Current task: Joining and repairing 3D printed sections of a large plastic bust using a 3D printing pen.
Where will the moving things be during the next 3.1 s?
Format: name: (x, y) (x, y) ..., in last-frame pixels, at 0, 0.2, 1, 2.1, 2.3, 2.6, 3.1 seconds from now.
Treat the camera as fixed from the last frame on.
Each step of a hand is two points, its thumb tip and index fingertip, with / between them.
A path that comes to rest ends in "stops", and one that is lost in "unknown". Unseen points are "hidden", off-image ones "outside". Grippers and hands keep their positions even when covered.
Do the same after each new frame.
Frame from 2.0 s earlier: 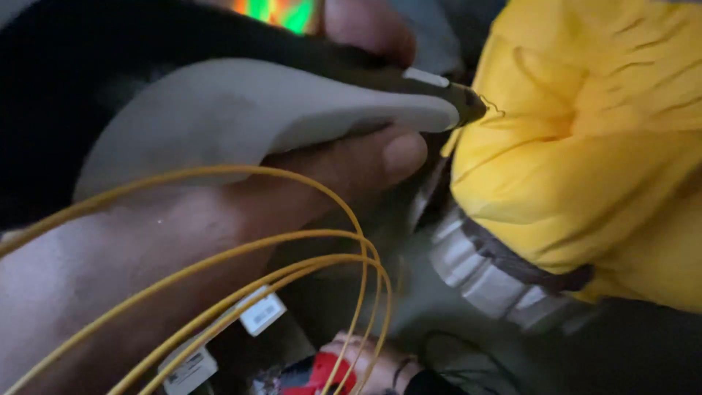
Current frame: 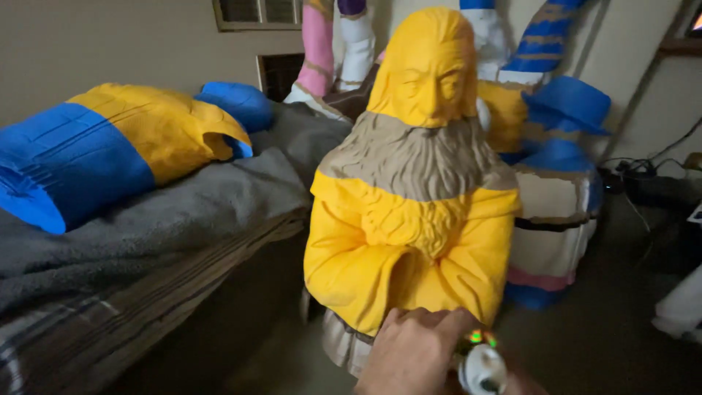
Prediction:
black and white 3D pen with yellow filament: (480, 368) (522, 361) (646, 341) (637, 153) (634, 155) (637, 153) (627, 160)
yellow and gray bearded man bust: (411, 197) (411, 197) (411, 197) (474, 170) (477, 168) (483, 168) (492, 169)
left hand: (460, 359)/(472, 334) (480, 380)/(501, 340) (439, 258)/(439, 234) (460, 103)/(446, 92) (465, 102)/(451, 91) (467, 101)/(455, 90) (490, 131)/(472, 104)

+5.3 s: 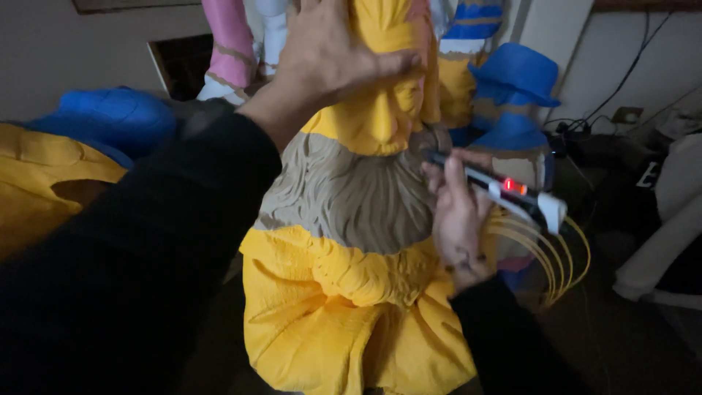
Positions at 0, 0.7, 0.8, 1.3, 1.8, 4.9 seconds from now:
black and white 3D pen with yellow filament: (499, 189) (479, 291) (484, 297) (447, 322) (434, 315) (539, 243)
left hand: (406, 61)/outside (463, 276)/(474, 235) (457, 303)/(468, 265) (457, 320)/(469, 283) (469, 315)/(470, 259) (401, 315)/(377, 278)
right hand: (458, 157)/(457, 158) (407, 310)/(403, 290) (408, 318)/(410, 302) (395, 355)/(397, 348) (392, 348)/(381, 313) (485, 230)/(479, 229)

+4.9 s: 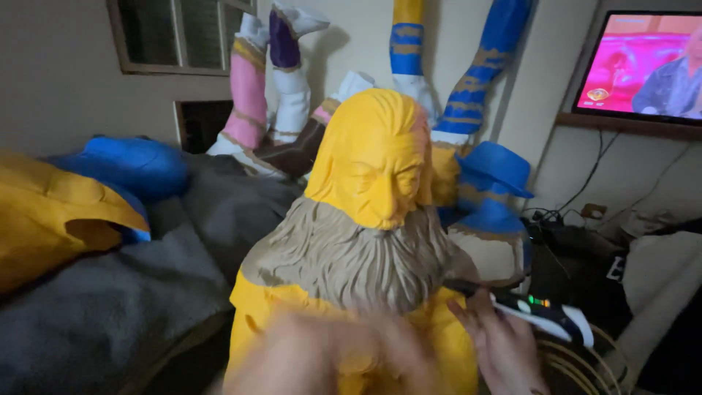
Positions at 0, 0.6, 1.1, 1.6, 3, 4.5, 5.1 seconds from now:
black and white 3D pen with yellow filament: (524, 308) (488, 235) (488, 234) (487, 236) (485, 241) (486, 246) (489, 247)
yellow and gray bearded man bust: (360, 263) (372, 240) (377, 237) (376, 237) (377, 239) (396, 230) (409, 226)
left hand: (417, 338)/(401, 308) (432, 141)/(416, 85) (432, 135)/(421, 79) (430, 137)/(421, 82) (430, 133)/(422, 79) (417, 184)/(451, 116) (403, 215)/(391, 135)
right hand: (477, 291)/(472, 290) (446, 211)/(447, 215) (449, 206)/(447, 211) (448, 207)/(449, 211) (443, 211)/(446, 213) (444, 218)/(447, 217) (446, 218)/(447, 219)

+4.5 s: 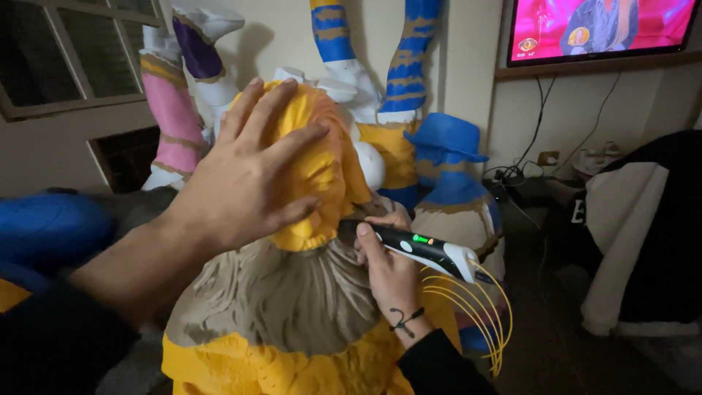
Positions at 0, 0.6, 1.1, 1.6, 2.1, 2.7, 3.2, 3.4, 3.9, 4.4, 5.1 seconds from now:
black and white 3D pen with yellow filament: (415, 246) (417, 247) (420, 250) (419, 252) (422, 254) (425, 255) (423, 248) (423, 246) (419, 246) stops
yellow and gray bearded man bust: (302, 263) (321, 252) (318, 249) (314, 252) (315, 252) (317, 251) (309, 251) (305, 253) (298, 257) stops
left hand: (313, 206)/(323, 126) (303, 246)/(259, 164) (305, 254)/(280, 220) (304, 254)/(279, 225) (302, 255)/(278, 224) (303, 255)/(278, 223) (303, 254)/(278, 223) (302, 253)/(276, 225) (301, 256)/(275, 229) (298, 259)/(271, 231) (297, 257)/(270, 231)
right hand: (366, 227)/(371, 224) (366, 227)/(370, 228) (368, 230)/(372, 229) (368, 233)/(371, 231) (370, 235)/(373, 235) (370, 238)/(374, 238) (371, 232)/(373, 230) (370, 230)/(372, 228) (367, 226)/(374, 223) stops

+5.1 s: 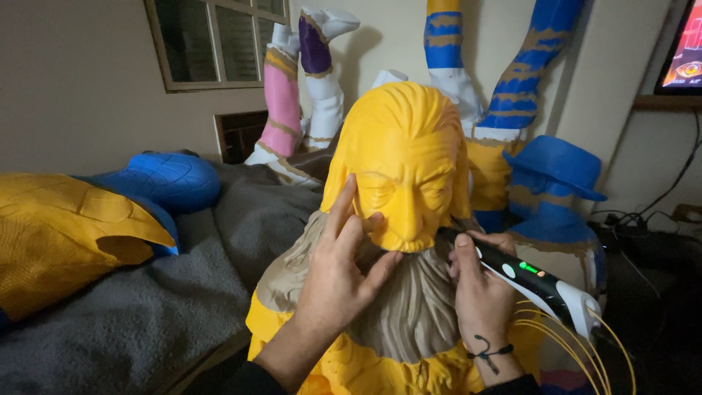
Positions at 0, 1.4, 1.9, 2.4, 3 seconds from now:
black and white 3D pen with yellow filament: (520, 275) (527, 273) (521, 280) (521, 282) (504, 296)
left hand: (395, 258)/(375, 226) (393, 259)/(374, 226) (393, 258)/(374, 227) (395, 260)/(374, 226) (439, 255)/(354, 191)

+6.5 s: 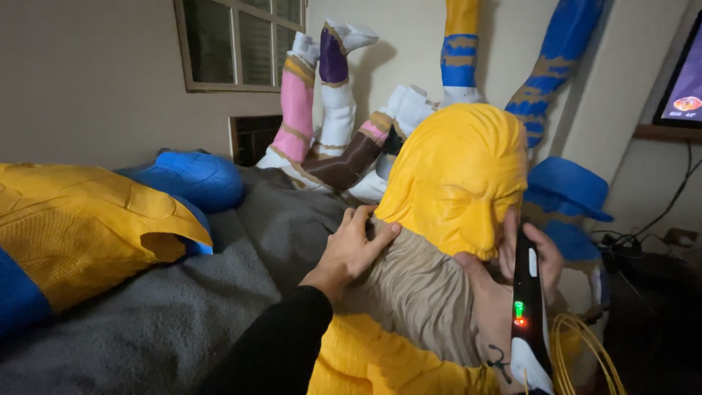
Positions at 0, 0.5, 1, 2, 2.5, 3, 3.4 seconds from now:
left hand: (398, 227)/(373, 206) (410, 233)/(380, 210) (410, 248)/(375, 215) (400, 225)/(389, 216) stops

